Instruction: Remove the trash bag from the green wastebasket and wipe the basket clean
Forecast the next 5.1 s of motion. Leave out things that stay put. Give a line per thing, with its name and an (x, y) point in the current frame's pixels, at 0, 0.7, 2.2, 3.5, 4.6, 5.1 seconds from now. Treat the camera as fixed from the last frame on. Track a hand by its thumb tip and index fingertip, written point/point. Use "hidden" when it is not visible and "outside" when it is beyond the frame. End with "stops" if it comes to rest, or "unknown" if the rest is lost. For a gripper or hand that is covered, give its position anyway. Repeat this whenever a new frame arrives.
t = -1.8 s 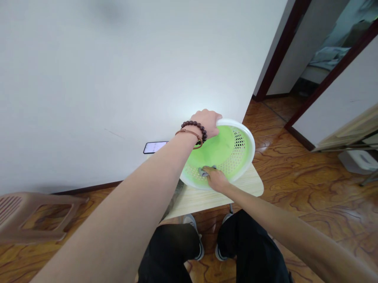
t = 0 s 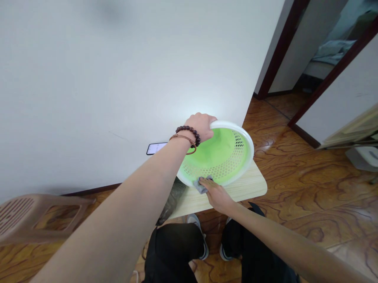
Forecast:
small gray cloth: (203, 186) (205, 176) (210, 168) (218, 171) (216, 152) (203, 178)
left hand: (208, 131)/(215, 127) (205, 132)/(213, 127) (209, 131)/(214, 126) (213, 131)/(212, 127) (209, 131)/(207, 127) (212, 134)/(217, 129)
right hand: (209, 191)/(198, 181) (211, 183)/(202, 173) (214, 174)/(210, 166) (221, 177)/(214, 173) (223, 153)/(214, 151) (208, 183)/(199, 175)

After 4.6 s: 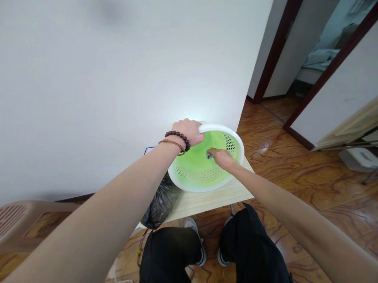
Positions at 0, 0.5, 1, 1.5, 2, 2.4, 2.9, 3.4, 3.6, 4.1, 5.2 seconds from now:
small gray cloth: (210, 155) (198, 180) (214, 163) (202, 169) (204, 184) (204, 161) (205, 179) (201, 159) (190, 172) (198, 160) (195, 165)
left hand: (201, 134)/(200, 130) (204, 137)/(210, 132) (203, 137)/(209, 133) (202, 136)/(208, 130) (202, 136)/(208, 130) (202, 137)/(209, 131) (202, 137)/(209, 130) (202, 137)/(210, 131) (202, 137)/(209, 130) (201, 137)/(208, 131) (196, 136)/(197, 128)
right hand: (217, 156)/(209, 153) (202, 185)/(193, 177) (212, 167)/(207, 165) (210, 173)/(201, 167) (208, 190)/(199, 183) (212, 165)/(204, 160) (208, 183)/(200, 177) (207, 162)/(202, 158) (197, 176)/(192, 170) (205, 166)/(199, 159) (202, 168)/(197, 163)

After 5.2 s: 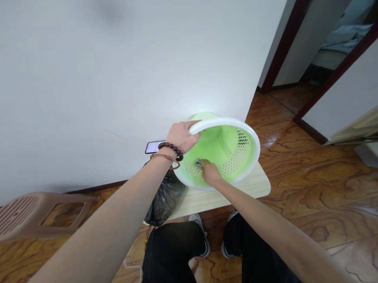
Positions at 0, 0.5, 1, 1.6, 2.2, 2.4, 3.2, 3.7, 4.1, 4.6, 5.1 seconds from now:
green plastic wastebasket: (217, 152) (223, 156) (215, 168) (234, 159) (224, 173) (228, 186) (216, 177) (217, 168) (207, 160) (208, 157) (211, 157)
small gray cloth: (198, 164) (202, 182) (197, 197) (200, 178) (203, 208) (210, 208) (208, 207) (208, 192) (209, 186) (208, 161) (208, 191)
left hand: (200, 133)/(201, 124) (212, 130)/(211, 118) (177, 170)/(168, 165) (190, 181)/(189, 171) (193, 215)/(193, 206) (195, 226)/(194, 213) (183, 217)/(183, 211) (189, 160)/(180, 142) (198, 133)/(202, 127) (199, 133)/(204, 128) (202, 134)/(206, 127)
right hand: (206, 167)/(201, 162) (207, 199)/(200, 179) (200, 218)/(194, 196) (203, 201)/(203, 189) (211, 218)/(202, 212) (220, 207)/(213, 205) (216, 213)/(204, 204) (212, 198)/(204, 187) (210, 195)/(204, 182) (214, 161)/(208, 158) (217, 189)/(204, 183)

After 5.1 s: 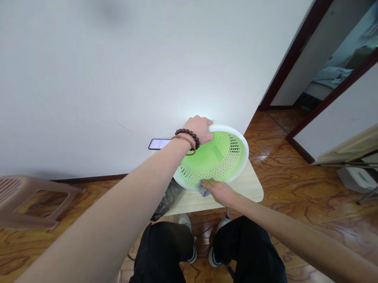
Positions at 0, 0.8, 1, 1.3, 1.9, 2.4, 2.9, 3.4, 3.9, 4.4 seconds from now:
small gray cloth: (203, 188) (205, 167) (215, 164) (199, 186) (195, 167) (211, 168) (198, 175) (203, 164) (211, 188) (192, 172)
left hand: (207, 135)/(210, 130) (207, 134)/(209, 130) (206, 134)/(209, 130) (206, 135)/(209, 130) (206, 134)/(207, 129) (215, 127)/(210, 122) (203, 132)/(208, 127) stops
right hand: (211, 186)/(200, 180) (213, 170)/(205, 166) (214, 167)/(211, 165) (206, 190)/(197, 181) (202, 170)/(196, 163) (217, 167)/(213, 167) (206, 180)/(198, 173) (210, 167)/(203, 160) (219, 188)/(205, 181) (198, 177)/(191, 167)

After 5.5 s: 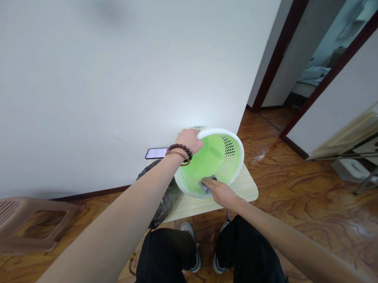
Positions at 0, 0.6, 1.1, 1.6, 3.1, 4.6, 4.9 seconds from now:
green plastic wastebasket: (210, 162) (224, 178) (220, 184) (216, 188) (234, 204) (229, 200) (230, 199)
small gray cloth: (206, 185) (214, 213) (211, 223) (222, 204) (216, 203) (214, 204) (217, 208)
left hand: (197, 141)/(201, 137) (204, 170)/(183, 146) unknown
right hand: (212, 193)/(201, 182) (217, 224)/(207, 209) (217, 235)/(206, 219) (223, 203)/(221, 207) (222, 209)/(218, 206) (224, 207)/(215, 200) (222, 203)/(216, 203)

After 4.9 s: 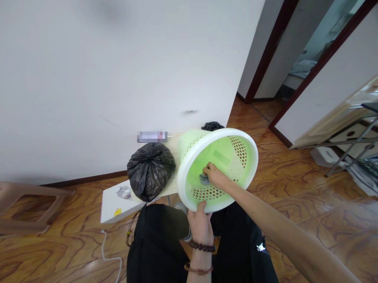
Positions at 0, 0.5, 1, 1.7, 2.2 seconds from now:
small gray cloth: (204, 178) (199, 175) (204, 175) (206, 177) (212, 170)
right hand: (210, 175)/(204, 175) (203, 173)/(203, 173) (207, 176)/(206, 173) (208, 183)/(206, 179) (211, 178)/(208, 172)

